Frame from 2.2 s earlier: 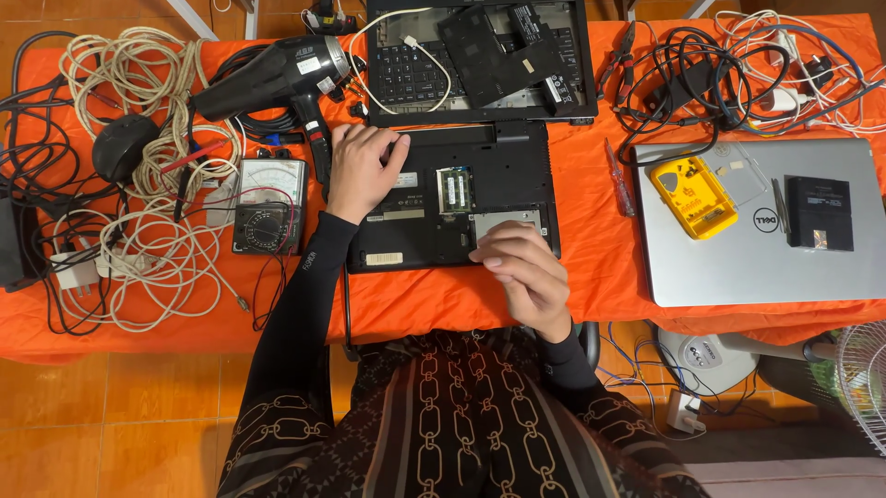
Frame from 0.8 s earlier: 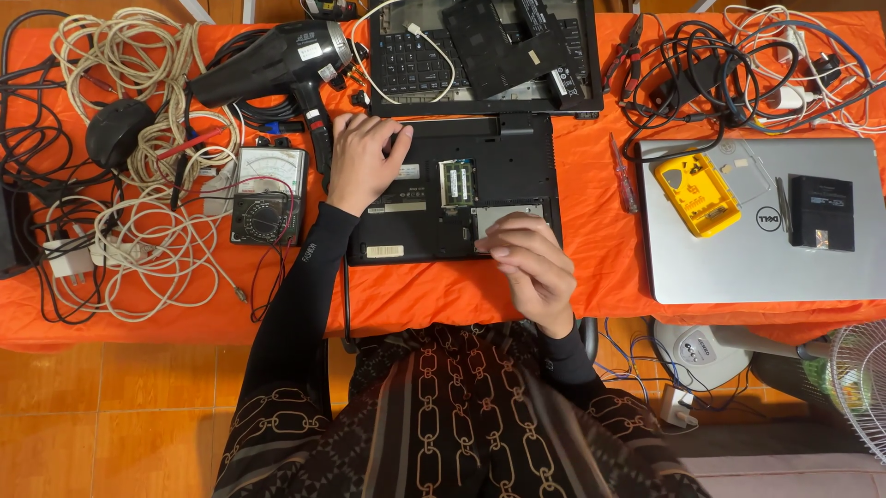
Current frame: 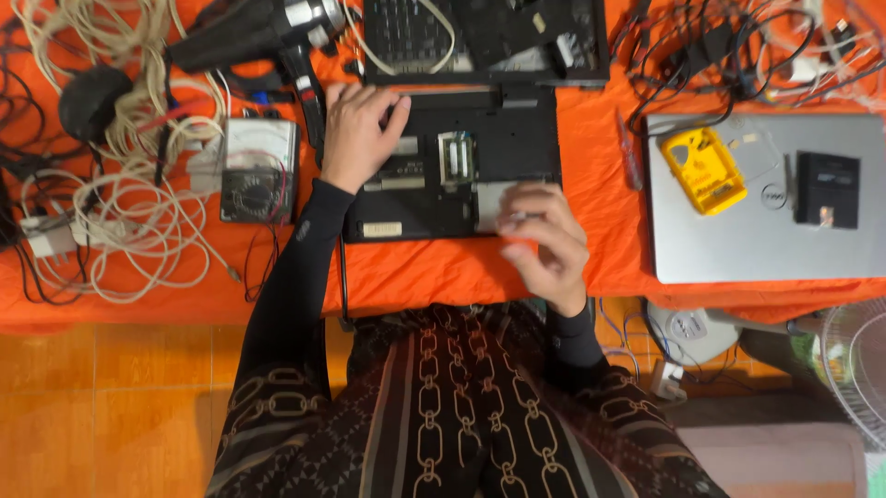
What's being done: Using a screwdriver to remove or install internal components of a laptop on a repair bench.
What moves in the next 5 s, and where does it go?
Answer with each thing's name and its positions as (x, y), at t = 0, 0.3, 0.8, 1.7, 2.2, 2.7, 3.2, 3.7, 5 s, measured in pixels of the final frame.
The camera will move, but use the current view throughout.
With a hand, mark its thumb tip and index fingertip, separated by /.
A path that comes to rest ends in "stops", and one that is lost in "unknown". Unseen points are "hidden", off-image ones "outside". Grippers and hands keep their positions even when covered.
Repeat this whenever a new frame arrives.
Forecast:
yellow and red handled screwdriver: (509, 227) (502, 216) (499, 214) (491, 237) (496, 241) (494, 239) (496, 235) (488, 228) (498, 234)
right hand: (498, 241)/(506, 228) (502, 224)/(507, 210) (498, 226)/(500, 212) (482, 244)/(482, 230) (484, 249)/(487, 235) (490, 248)/(487, 237) (496, 243)/(490, 230) (489, 243)/(484, 228) (486, 239)/(495, 227)

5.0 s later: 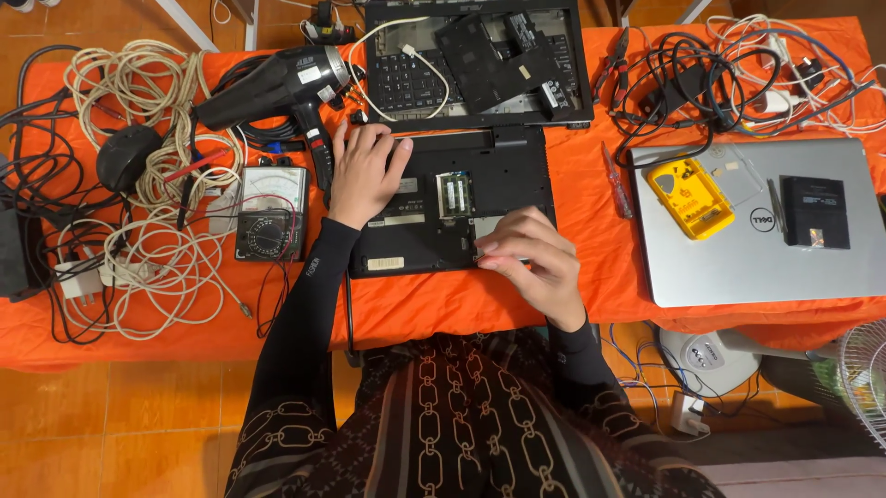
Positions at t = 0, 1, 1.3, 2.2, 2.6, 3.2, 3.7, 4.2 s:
yellow and red handled screwdriver: (490, 257) (494, 231) (488, 243) (491, 253) (488, 258) (487, 257) (489, 263) (492, 265)
right hand: (479, 263)/(487, 251) (488, 234)/(492, 219) (473, 261)/(479, 237) (479, 259)/(482, 240) (473, 263)/(478, 248) (472, 267)/(478, 248) stops

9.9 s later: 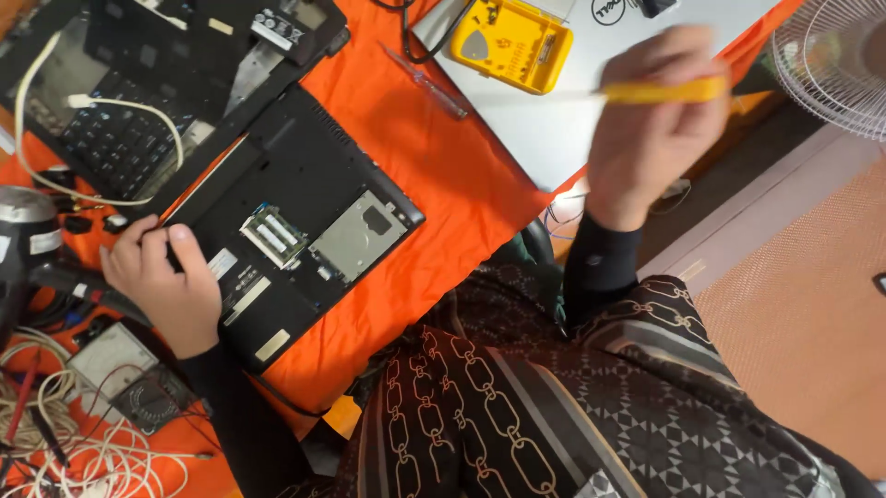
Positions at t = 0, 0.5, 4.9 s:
yellow and red handled screwdriver: (623, 93) (682, 36) (745, 53)
left hand: (179, 236)/(179, 243) (193, 244)/(163, 235) (422, 371)/(426, 409)
right hand: (665, 77)/(661, 80) (764, 33)/(741, 20) (817, 80)/(855, 52)

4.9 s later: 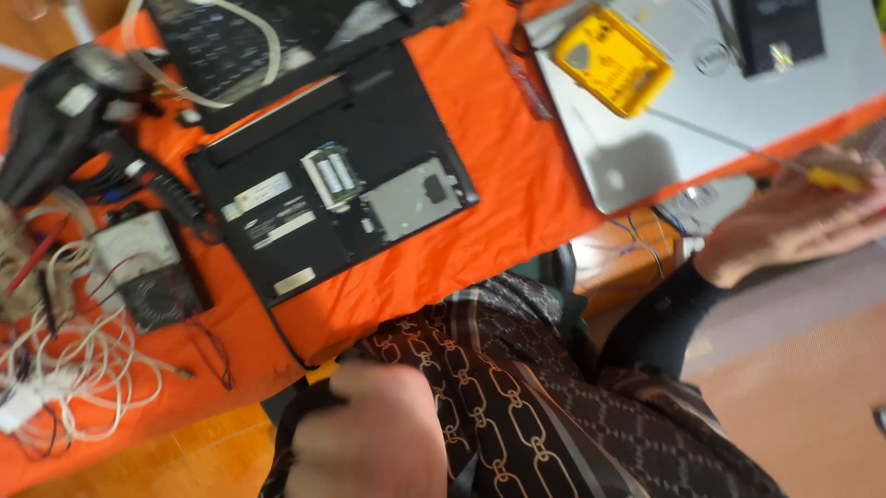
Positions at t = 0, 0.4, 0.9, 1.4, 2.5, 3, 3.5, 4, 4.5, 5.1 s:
yellow and red handled screwdriver: (789, 163) (725, 150) (704, 135) (698, 131) (506, 152) (443, 192) (423, 200) (419, 202) (376, 215) hidden
left hand: (435, 396)/(434, 434) (459, 312)/(438, 311) (312, 286)/(298, 282) (252, 287)/(236, 275) (191, 178)/(175, 163) (250, 169)/(234, 160) (256, 173)/(255, 170) (254, 172)/(256, 171) (256, 170)/(251, 166) (244, 149)/(231, 144)
right hand: (851, 206)/outside (777, 174)/(781, 155) (720, 141)/(738, 137) (713, 138)/(736, 132) (556, 162)/(565, 136) (474, 195)/(484, 163) (444, 194)/(455, 176) (438, 198)/(448, 180) (373, 222)/(376, 201) (305, 301)/(271, 295)

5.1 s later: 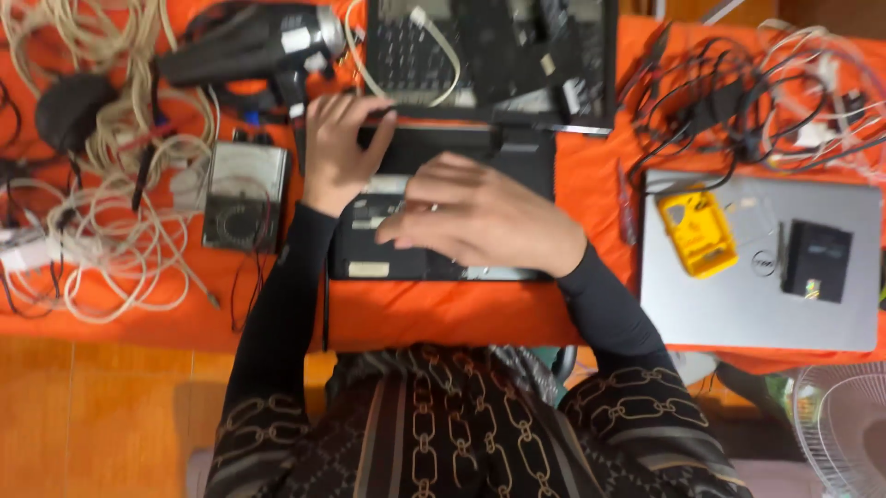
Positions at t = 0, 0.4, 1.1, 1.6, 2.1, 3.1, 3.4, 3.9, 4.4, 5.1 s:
yellow and red handled screwdriver: hidden hidden hidden hidden hidden (452, 235) (453, 243) (449, 248) (439, 256) hidden
left hand: (393, 116)/(386, 107) (395, 123)/(391, 105) (393, 121)/(390, 101) (399, 122)/(381, 89) (400, 130)/(386, 99) (393, 132)/(383, 107) (390, 134)/(382, 110) unknown
right hand: (406, 258)/(387, 236) (439, 264)/(410, 249) (444, 279)/(410, 275) (423, 288)/(389, 274) (427, 278)/(394, 263) (455, 240)/(445, 225) (453, 246)/(450, 224) (459, 250)/(451, 229) (438, 265)/(431, 250) (404, 282)/(367, 270)

